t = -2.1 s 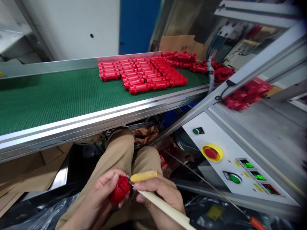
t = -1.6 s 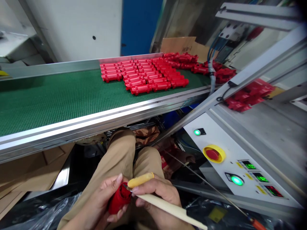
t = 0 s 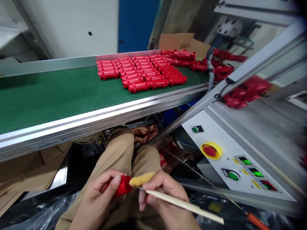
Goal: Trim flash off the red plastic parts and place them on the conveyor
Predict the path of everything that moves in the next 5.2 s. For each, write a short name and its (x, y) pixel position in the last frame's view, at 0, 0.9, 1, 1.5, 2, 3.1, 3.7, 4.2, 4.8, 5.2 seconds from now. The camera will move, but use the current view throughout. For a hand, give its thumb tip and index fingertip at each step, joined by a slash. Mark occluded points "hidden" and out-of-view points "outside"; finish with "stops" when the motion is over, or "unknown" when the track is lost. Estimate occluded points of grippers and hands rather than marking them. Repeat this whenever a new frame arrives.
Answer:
red cylindrical plastic part: (120, 185) (117, 193) (117, 192) (115, 194) (119, 182) (121, 183) (125, 176) (126, 182) stops
cream-handled utility knife: (180, 203) (159, 207) (160, 208) (150, 212) (176, 200) (158, 186) (180, 200) (161, 186) (159, 209) (156, 209)
left hand: (125, 175)/(127, 180) (119, 173)/(125, 184) (119, 172)/(126, 184) (121, 171)/(124, 189) (121, 170)/(129, 169) (127, 184)/(133, 173) (124, 177)/(125, 167) (128, 188)/(123, 175) (125, 183)/(123, 171) (125, 183)/(124, 172)
right hand: (149, 203)/(146, 196) (132, 201)/(132, 194) (133, 201)/(132, 194) (135, 200)/(128, 198) (148, 216)/(141, 218) (134, 190)/(130, 194) (150, 177)/(146, 173) (144, 175)/(138, 174) (135, 197)/(134, 186) (133, 198)/(132, 187)

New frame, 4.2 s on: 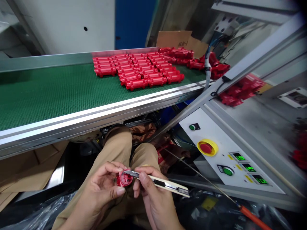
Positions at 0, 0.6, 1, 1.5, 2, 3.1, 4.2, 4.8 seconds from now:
red cylindrical plastic part: (124, 179) (123, 177) (122, 178) (122, 179) (113, 186) (112, 187) (114, 191) (119, 180)
cream-handled utility knife: (158, 183) (157, 204) (153, 204) (150, 207) (169, 202) (152, 182) outside (164, 183)
left hand: (126, 185)/(121, 173) (123, 180)/(121, 169) (123, 181)/(122, 169) (122, 182)/(121, 169) (113, 169)/(124, 178) (114, 168)/(122, 184) (122, 171)/(120, 188) (118, 170)/(125, 175)
right hand: (142, 172)/(136, 171) (133, 193)/(132, 183) (131, 195)/(130, 184) (131, 195)/(127, 190) (137, 199)/(136, 189) (139, 184)/(134, 182) (128, 191)/(129, 202) (133, 184)/(135, 192)

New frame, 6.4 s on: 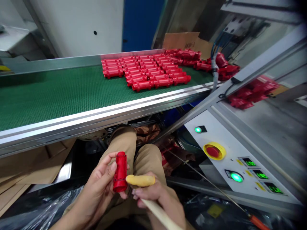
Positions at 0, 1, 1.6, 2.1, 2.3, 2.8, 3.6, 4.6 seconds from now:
red cylindrical plastic part: (120, 172) (119, 170) (119, 171) (119, 170) (119, 170) (123, 178) (122, 174) (116, 170)
cream-handled utility knife: (158, 211) (162, 208) (159, 209) (143, 214) (170, 197) (148, 217) (175, 200) (150, 207)
left hand: (121, 162)/(121, 153) (121, 162)/(121, 153) (121, 163)/(121, 154) (122, 162)/(121, 154) (120, 160)/(121, 153) (126, 165)/(135, 162) (122, 160)/(131, 155) (116, 170)/(109, 163)
right hand: (140, 200)/(139, 197) (142, 194)/(137, 187) (137, 198)/(132, 196) (132, 204)/(124, 198) (150, 179)/(147, 172) (130, 219)/(123, 206) (149, 195)/(147, 187) (141, 193)/(133, 188)

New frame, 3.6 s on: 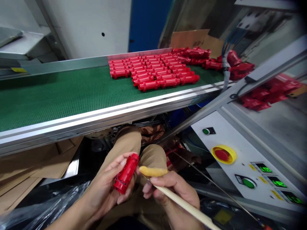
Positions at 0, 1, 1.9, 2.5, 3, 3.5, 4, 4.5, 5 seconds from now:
red cylindrical plastic part: (127, 173) (122, 170) (123, 167) (124, 170) (123, 171) (126, 173) (123, 167) (130, 177) (131, 179)
cream-handled utility knife: (182, 203) (156, 208) (181, 203) (182, 197) (183, 192) (169, 197) (183, 185) (171, 207) (165, 205)
left hand: (127, 159)/(136, 155) (121, 169)/(115, 162) (123, 162)/(117, 157) (124, 166)/(119, 157) (123, 167)/(119, 158) (124, 179)/(124, 168) (120, 165)/(116, 158) (131, 175)/(125, 171) (132, 176)/(126, 173)
right hand: (154, 196)/(152, 187) (146, 193)/(139, 187) (151, 184)/(146, 177) (148, 181)/(145, 179) (149, 181)/(147, 181) (142, 178)/(136, 180) (157, 170)/(154, 177) (144, 187)/(139, 175) (143, 185)/(138, 174)

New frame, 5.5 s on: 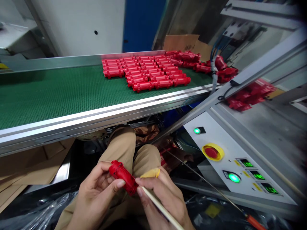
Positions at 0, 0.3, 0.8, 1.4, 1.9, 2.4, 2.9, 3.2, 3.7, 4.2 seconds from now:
red cylindrical plastic part: (124, 178) (128, 184) (127, 185) (125, 181) (127, 180) (124, 176) (130, 171) (127, 178) stops
cream-handled utility knife: (161, 208) (175, 203) (173, 202) (169, 206) (163, 198) (191, 179) (172, 170) (167, 207) (162, 210) (161, 209)
left hand: (125, 176)/(118, 172) (127, 179)/(123, 174) (128, 181)/(124, 175) (124, 176)/(119, 173) (126, 186)/(129, 176) (122, 169)/(118, 157) (122, 173)/(125, 163) (127, 178)/(123, 170) (126, 180)/(124, 175) (126, 181)/(122, 176)
right hand: (143, 189)/(136, 184) (141, 184)/(138, 177) (140, 180)/(135, 176) (143, 190)/(140, 183) (137, 180)/(131, 179) (160, 196)/(162, 200) (145, 166)/(147, 175) (145, 191)/(140, 182) (138, 193)/(134, 187) (140, 189)/(136, 187)

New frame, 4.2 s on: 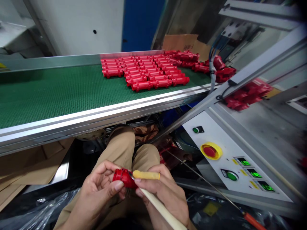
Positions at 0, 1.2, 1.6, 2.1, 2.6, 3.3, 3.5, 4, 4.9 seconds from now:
red cylindrical plastic part: (125, 178) (121, 179) (132, 184) (125, 178) (114, 175) (112, 177) (114, 174) (120, 177) (119, 175)
cream-handled utility knife: (159, 207) (143, 211) (179, 181) (167, 181) (158, 209) (141, 212) (173, 200) (161, 204) (149, 202)
left hand: (125, 180)/(121, 174) (127, 180)/(122, 179) (118, 177)/(122, 172) (122, 185)/(120, 167) (125, 181)/(119, 168) (126, 182)/(120, 171) (123, 180)/(120, 168) (126, 183)/(121, 167) (129, 184)/(121, 176)
right hand: (138, 188)/(135, 185) (134, 195)/(127, 192) (162, 179)/(156, 174) (141, 176)/(143, 188) (143, 197)/(136, 187) (136, 196)/(124, 188) (156, 174)/(153, 168) (134, 189)/(130, 181) (134, 188)/(128, 179)

